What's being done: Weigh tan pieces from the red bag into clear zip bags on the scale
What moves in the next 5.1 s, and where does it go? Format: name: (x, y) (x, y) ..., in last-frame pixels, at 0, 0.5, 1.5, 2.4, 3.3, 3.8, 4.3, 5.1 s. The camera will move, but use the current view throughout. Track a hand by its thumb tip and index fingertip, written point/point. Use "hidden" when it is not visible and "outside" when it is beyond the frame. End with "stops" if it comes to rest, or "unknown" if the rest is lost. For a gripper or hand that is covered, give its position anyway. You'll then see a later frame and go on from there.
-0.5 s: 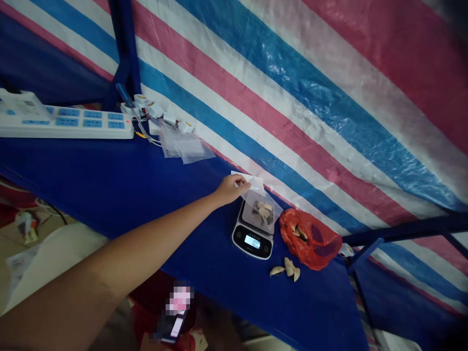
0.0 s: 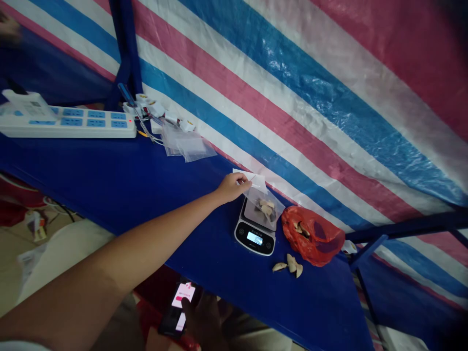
clear zip bag: (263, 206) (262, 205) (263, 204) (263, 204) (264, 201) (205, 135) (203, 145) (205, 153)
left hand: (251, 183)/(247, 186) (251, 182)/(247, 185) (251, 182)/(247, 186) (252, 183)/(248, 188) (254, 179)/(249, 184) (218, 120)/(213, 123) (194, 130)/(191, 136) (210, 132)/(206, 139)
right hand: (184, 306)/(186, 298) (215, 318)/(215, 312) (283, 250)/(289, 251) (311, 239)/(309, 245) (309, 214)/(303, 218) (307, 214)/(298, 225) (307, 216)/(299, 228) (305, 215)/(296, 223)

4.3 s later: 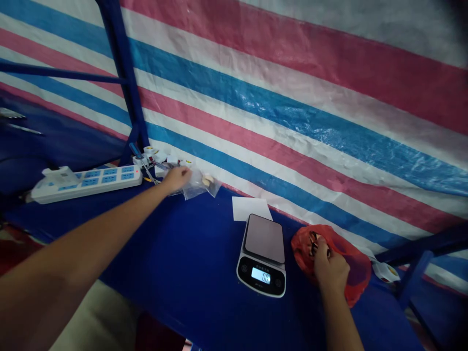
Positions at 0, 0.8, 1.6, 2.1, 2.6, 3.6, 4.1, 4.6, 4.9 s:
clear zip bag: (201, 181) (199, 192) (186, 170) stops
clear zip bag: hidden (192, 233) (192, 233) (192, 233) (206, 222) (261, 241) (260, 245) stops
handful of tan pieces: hidden hidden hidden hidden hidden (284, 263) (283, 268) (290, 254) (281, 249)
left hand: (191, 170)/(189, 175) (201, 172)/(199, 178) (176, 192)/(163, 184) (182, 233)/(177, 220) (200, 223)/(202, 223) (262, 259)/(280, 225) (261, 257)/(284, 230) (270, 259)/(284, 231) (272, 260)/(283, 232)

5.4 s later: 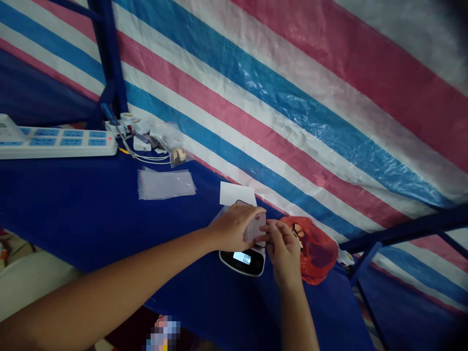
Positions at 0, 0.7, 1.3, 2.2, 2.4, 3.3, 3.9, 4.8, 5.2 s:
tan chunk: hidden hidden hidden hidden hidden (293, 246) (279, 243) (272, 233) (265, 228)
left hand: (257, 240)/(267, 214) (253, 236)/(266, 214) (252, 229)/(262, 209) (270, 254)/(290, 234) (267, 195)/(269, 183) (233, 191)/(229, 194) (243, 200)/(239, 200) (243, 205)/(240, 204) (244, 206)/(241, 205)
right hand: (270, 223)/(267, 223) (309, 230)/(305, 227) (287, 231)/(290, 228) (298, 230)/(299, 235) (309, 234)/(308, 236) (294, 234)/(289, 243) (282, 240)/(279, 241) (279, 231)/(276, 234) (278, 234)/(274, 227)

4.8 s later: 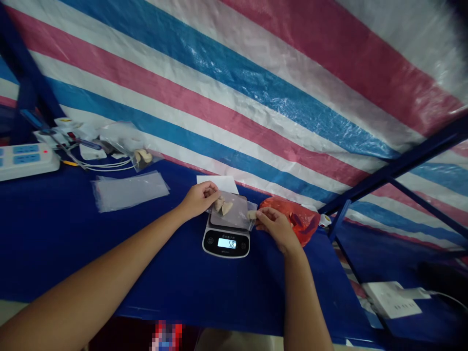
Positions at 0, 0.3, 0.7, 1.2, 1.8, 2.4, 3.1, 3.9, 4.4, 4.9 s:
tan slice: hidden hidden hidden hidden hidden hidden hidden (277, 219) (264, 215) (256, 217)
left hand: (220, 195)/(218, 195) (221, 196)/(218, 196) (214, 186)/(210, 188) (210, 184)/(207, 188) (208, 184)/(205, 187) (208, 184)/(205, 188) (207, 184)/(205, 188) (208, 185)/(205, 188) (212, 185)/(208, 189) (215, 187)/(210, 195)
right hand: (257, 212)/(256, 215) (255, 215)/(252, 209) (290, 214)/(285, 217) (308, 220)/(309, 218) (290, 211)/(289, 207) (278, 216)/(277, 209) (295, 210)/(291, 211) (279, 212)/(278, 216) (269, 215)/(271, 209) (263, 217)/(260, 213)

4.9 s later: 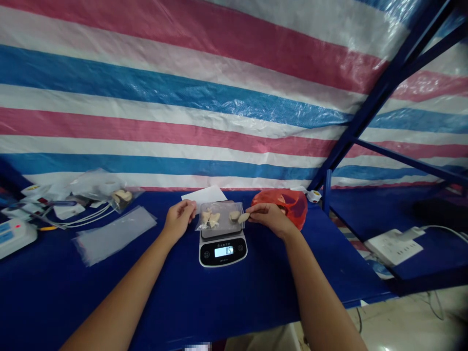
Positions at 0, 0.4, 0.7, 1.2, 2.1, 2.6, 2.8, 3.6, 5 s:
clear zip bag: (220, 216) (220, 217) (218, 218) (219, 217) (219, 217) (218, 222) (207, 221) (113, 197) (113, 197)
tan slice: (244, 217) (233, 217) (226, 220) (226, 220) (226, 220) hidden hidden hidden hidden
left hand: (196, 203)/(195, 212) (201, 206)/(198, 216) (200, 204)/(197, 215) (186, 198)/(187, 208) (187, 200)/(184, 205) (225, 215)/(231, 209) (207, 212)/(197, 208) (107, 234)/(79, 232) (232, 232)/(224, 235)
right hand: (249, 216)/(247, 212) (239, 217)/(242, 215) (246, 206)/(245, 210) (269, 211)/(276, 219) (239, 208)/(246, 204) (232, 212)/(238, 198) (240, 206)/(246, 194) (238, 207)/(241, 202) (231, 233)/(222, 225)

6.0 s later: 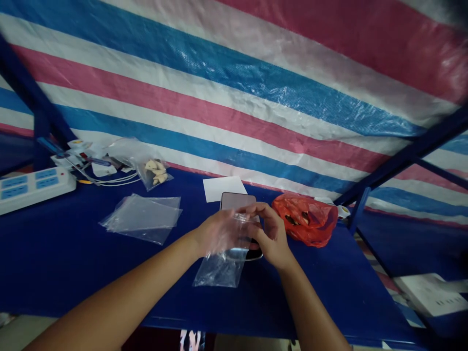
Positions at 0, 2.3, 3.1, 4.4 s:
clear zip bag: (224, 250) (223, 243) (222, 267) (215, 239)
handful of tan pieces: hidden hidden (276, 225) (214, 256)
left hand: (233, 210)/(257, 215) (231, 194)/(246, 208) (251, 249)/(260, 226) (231, 208)/(243, 201)
right hand: (249, 227)/(247, 216) (297, 211)/(300, 208) (285, 216)/(273, 221) unknown

